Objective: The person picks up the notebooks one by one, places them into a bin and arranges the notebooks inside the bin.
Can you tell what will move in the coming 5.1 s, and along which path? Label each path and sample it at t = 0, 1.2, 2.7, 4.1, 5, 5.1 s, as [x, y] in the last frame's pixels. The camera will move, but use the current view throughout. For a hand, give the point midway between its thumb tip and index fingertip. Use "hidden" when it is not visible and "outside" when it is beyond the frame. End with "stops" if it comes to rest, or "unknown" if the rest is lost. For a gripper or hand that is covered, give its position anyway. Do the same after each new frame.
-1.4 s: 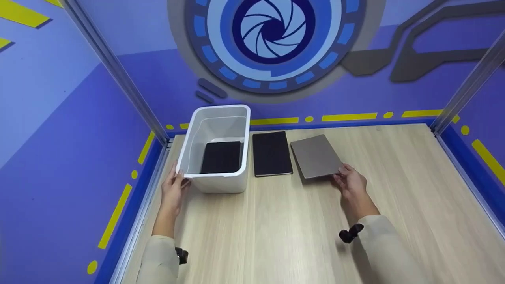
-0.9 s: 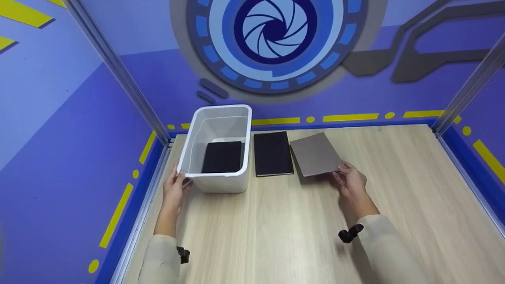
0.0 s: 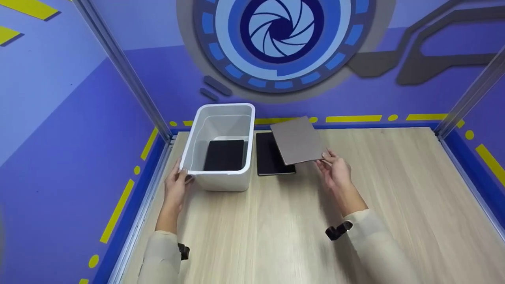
gray-brown notebook: [298, 140] [272, 127] [228, 150] [226, 154] stops
right hand: [328, 154] [303, 141] [250, 144] [289, 149] [297, 168] [295, 169]

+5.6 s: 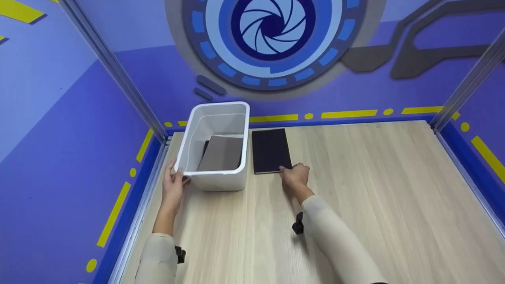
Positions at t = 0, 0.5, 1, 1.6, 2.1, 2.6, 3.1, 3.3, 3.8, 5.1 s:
black notebook: [271, 150] [271, 150] [270, 150] [272, 151] [278, 153] [279, 154] [280, 154] [280, 153] [280, 151] [284, 134]
right hand: [290, 171] [293, 175] [289, 172] [294, 171] [300, 170] [298, 167] [302, 165] [302, 165] [303, 162] [307, 150]

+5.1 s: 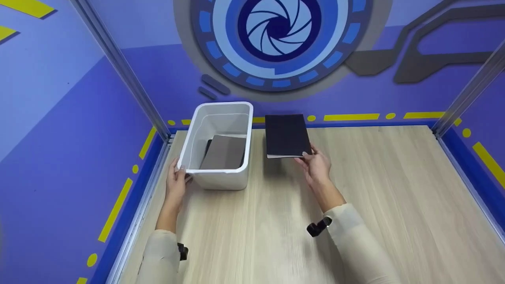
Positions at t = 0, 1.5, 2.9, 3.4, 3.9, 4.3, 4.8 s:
black notebook: [287, 135] [277, 131] [241, 135] [234, 137] [226, 137] stops
right hand: [309, 151] [301, 148] [266, 148] [256, 149] [248, 147] stops

